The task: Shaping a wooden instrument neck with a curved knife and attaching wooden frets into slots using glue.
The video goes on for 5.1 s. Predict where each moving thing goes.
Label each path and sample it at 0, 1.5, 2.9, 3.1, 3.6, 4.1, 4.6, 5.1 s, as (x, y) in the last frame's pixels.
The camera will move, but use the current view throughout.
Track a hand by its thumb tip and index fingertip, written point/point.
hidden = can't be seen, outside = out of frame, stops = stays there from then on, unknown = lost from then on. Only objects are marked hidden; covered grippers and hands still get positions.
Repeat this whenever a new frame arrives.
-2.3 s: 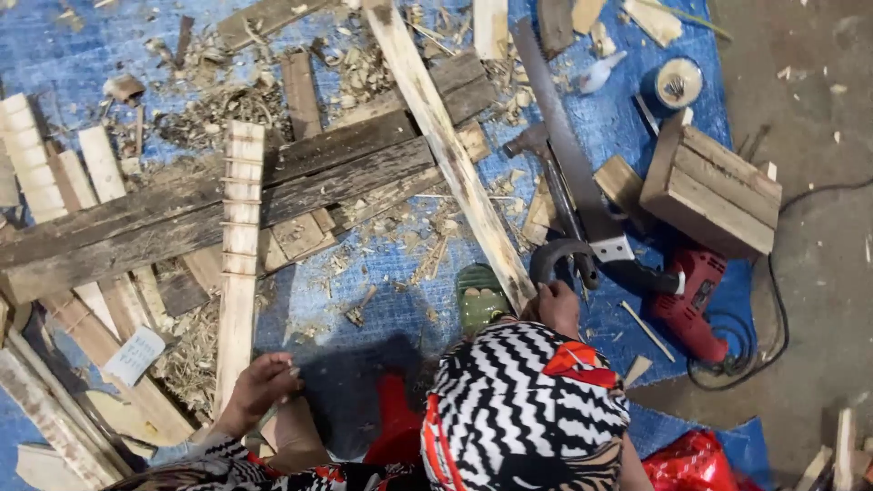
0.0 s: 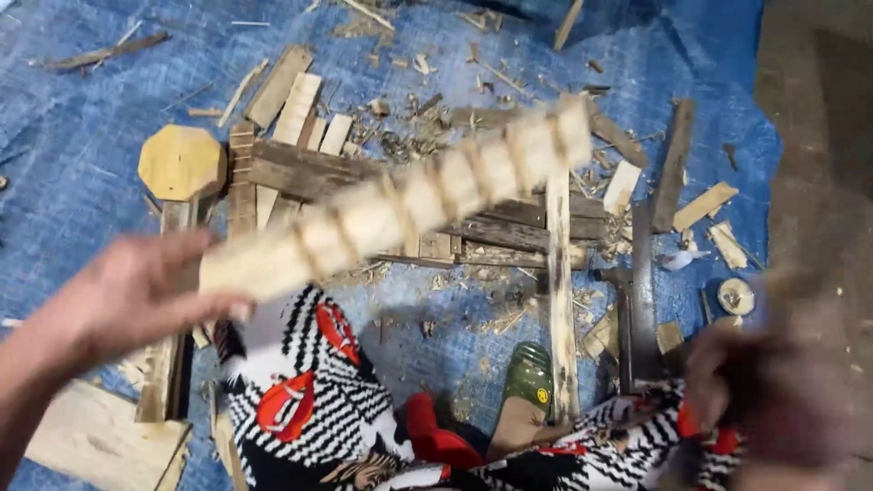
pale wooden instrument neck with frets: (252, 267) (240, 362) (236, 408) (233, 396) (225, 386) (246, 412) (249, 415) (229, 407)
curved knife: hidden (547, 345) (537, 356) (533, 351) (538, 366) (538, 358) (534, 352) (539, 362)
left hand: (241, 306)/(226, 244) (245, 401)/(234, 338) (242, 458)/(235, 383) (235, 444)/(232, 371) (232, 428)/(228, 355) (259, 462)/(240, 398) (263, 462)/(222, 426) (242, 454)/(236, 377)

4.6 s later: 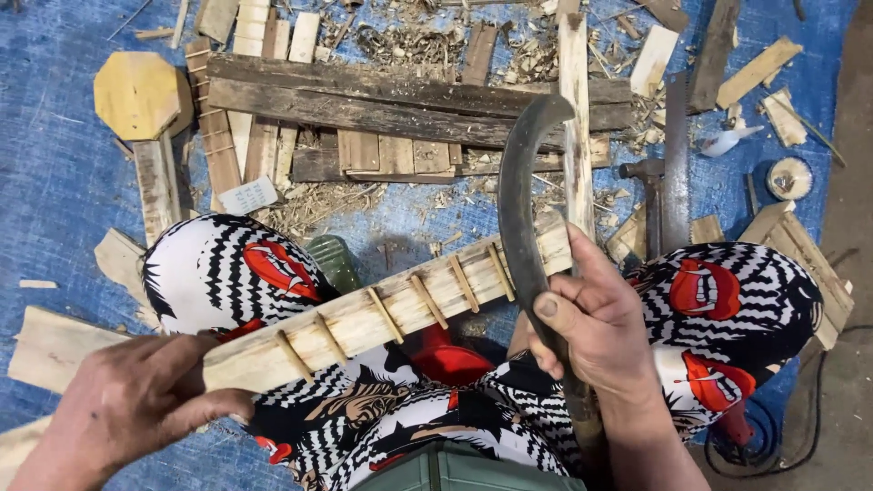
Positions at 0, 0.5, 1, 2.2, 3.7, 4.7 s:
pale wooden instrument neck with frets: (239, 366) (218, 361) (245, 369) (232, 350) (239, 358) (229, 344)
left hand: (246, 413)/(198, 382) (222, 408)/(201, 332) (250, 422)/(196, 390) (236, 395)/(217, 333) (244, 404)/(184, 381) (233, 389)/(164, 365)
right hand: (543, 300)/(558, 211) (550, 318)/(555, 225) (546, 287)/(556, 221) (556, 318)/(573, 224) (546, 306)/(566, 226) (536, 318)/(562, 230)

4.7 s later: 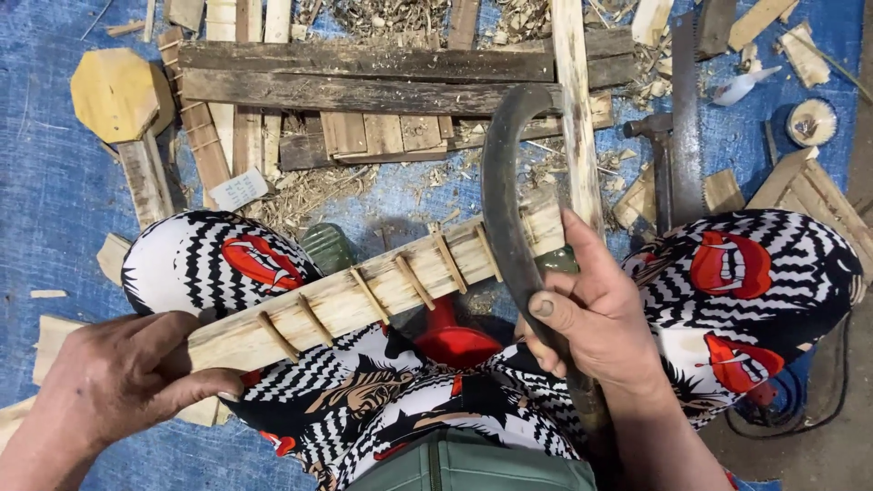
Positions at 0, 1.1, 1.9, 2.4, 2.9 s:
curved knife: (518, 273) (524, 265) (534, 274) (535, 275) (544, 274)
left hand: (233, 390)/(160, 371) (243, 406)/(181, 375) (239, 390)/(185, 352) (244, 391)/(189, 344) (245, 389)/(177, 358)
right hand: (537, 301)/(562, 203) (540, 279)/(552, 210) (550, 294)/(554, 202) (554, 293)/(554, 205) (560, 297)/(569, 211)

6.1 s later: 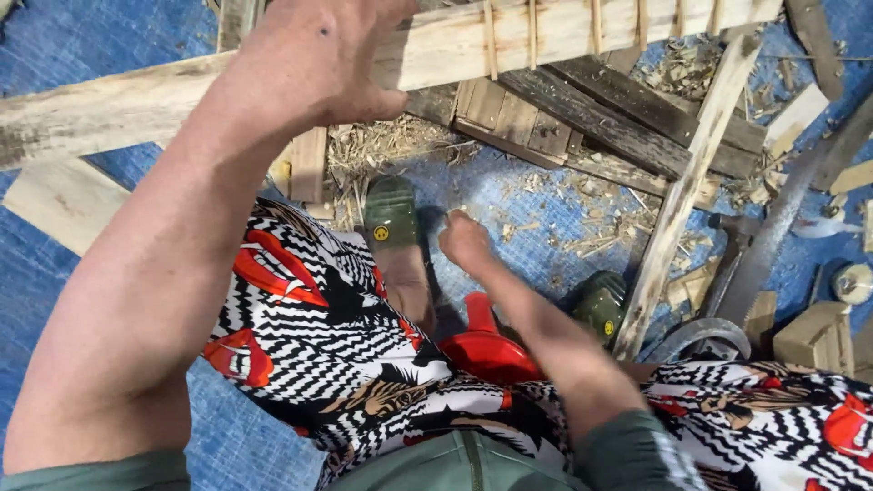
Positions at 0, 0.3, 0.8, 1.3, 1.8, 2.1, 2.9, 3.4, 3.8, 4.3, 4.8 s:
pale wooden instrument neck with frets: (389, 57) (392, 45) (409, 15) (451, 35) (468, 46) stops
small white glue bottle: (814, 228) (814, 228) (814, 228) (814, 228) (814, 237) (802, 244) (624, 160) (611, 160) (603, 168) (698, 143) (688, 143)
small white glue cap: (851, 228) (851, 228) (851, 228) (851, 228) (837, 241) (828, 254) (666, 148) (630, 148) (593, 148) (514, 147) (468, 164)
small wooden fret stick: (454, 214) (581, 194) outside outside hidden hidden (658, 173) (634, 174) (629, 185) (719, 159) (703, 157)
left hand: (393, 102)/(429, 7) (409, 99)/outside (456, 65)/(490, 8) (464, 59)/(493, 24) (469, 69)/(511, 29) (477, 76)/(512, 41) (652, 148)/(681, 110) (646, 134)/(668, 120) (615, 129)/(619, 123) (536, 125)/(533, 128) (480, 153)/(489, 154)
right hand: (449, 235)/(449, 232) (598, 227)/(590, 229) outside (857, 296)/outside (791, 222)/(803, 236) (790, 233)/(808, 249) (639, 176)/(647, 145) (613, 188)/(619, 149) (609, 186)/(618, 152) (701, 153)/(714, 131) (691, 154)/(701, 132)

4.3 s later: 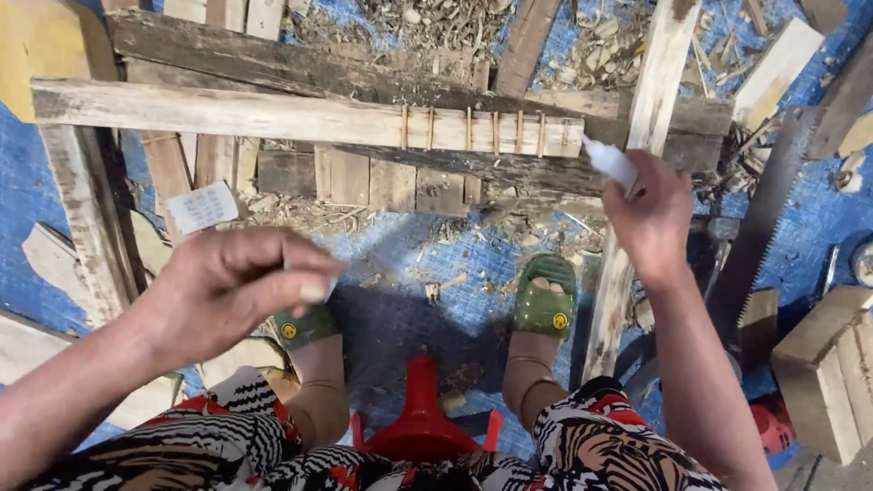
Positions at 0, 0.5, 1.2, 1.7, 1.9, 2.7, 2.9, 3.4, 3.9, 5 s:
small white glue bottle: (612, 164) (604, 154) (597, 149) (597, 148) (598, 148) (597, 154) (597, 156) (597, 160) (595, 165) (592, 177)
small white glue cap: (327, 285) (304, 291) stops
small wooden fret stick: (634, 187) (626, 174) (622, 167) (623, 165) (623, 166) (622, 173) (620, 176) (622, 181) (621, 186) (618, 198)
left hand: (316, 283)/(334, 267) (300, 292)/(322, 279) stops
right hand: (611, 182)/(623, 153) (610, 173)/(619, 143) (602, 166)/(614, 135) (605, 163)/(611, 134) (606, 163)/(612, 131) (603, 172)/(610, 139) (601, 174)/(610, 140) (600, 181)/(610, 147) (600, 186)/(606, 151) (601, 200)/(610, 164)

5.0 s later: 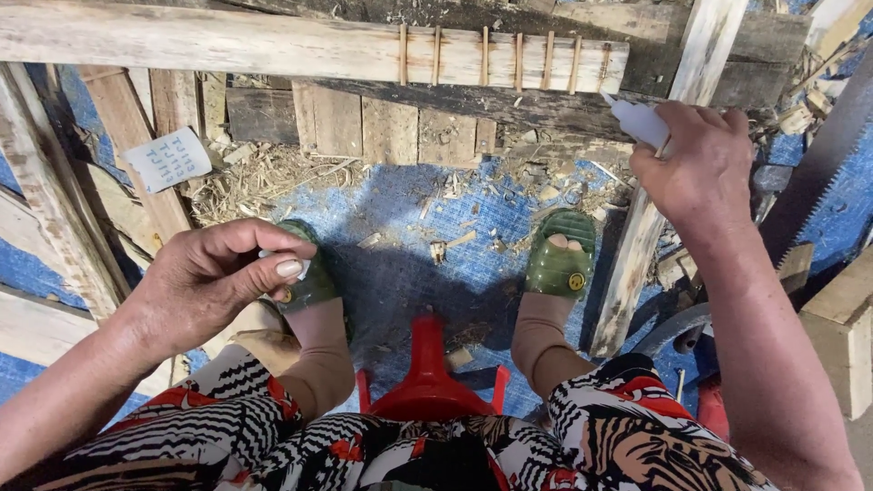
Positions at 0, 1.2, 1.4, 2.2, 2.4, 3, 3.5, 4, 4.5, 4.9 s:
small white glue bottle: (641, 123) (647, 116) (646, 107) (653, 72) (648, 79) (438, 227) (427, 235) (433, 242) (440, 246) (437, 249)
small white glue cap: (292, 266) (293, 264) (293, 264) (288, 263) (295, 248) (339, 229) (348, 236) (360, 244) (340, 229) (358, 247)
small wooden fret stick: (663, 146) (670, 137) (669, 129) (676, 93) (684, 106) (490, 241) (479, 259) (488, 269) (491, 272) (491, 277)
left hand: (290, 268)/(311, 253) (290, 267)/(311, 251) (290, 267)/(310, 251) (286, 267)/(305, 250) (290, 257)/(310, 233) (344, 246)/(341, 219) (356, 251)/(348, 231) (366, 258)/(362, 239) (331, 243)/(338, 221) (357, 264)/(358, 236)
right hand: (642, 149)/(657, 104) (643, 138)/(658, 95) (639, 128)/(657, 83) (644, 93)/(667, 46) (634, 96)/(657, 71) (458, 252)/(450, 206) (443, 255)/(434, 208) (451, 260)/(444, 216) (451, 260)/(452, 221) (450, 267)/(449, 224)

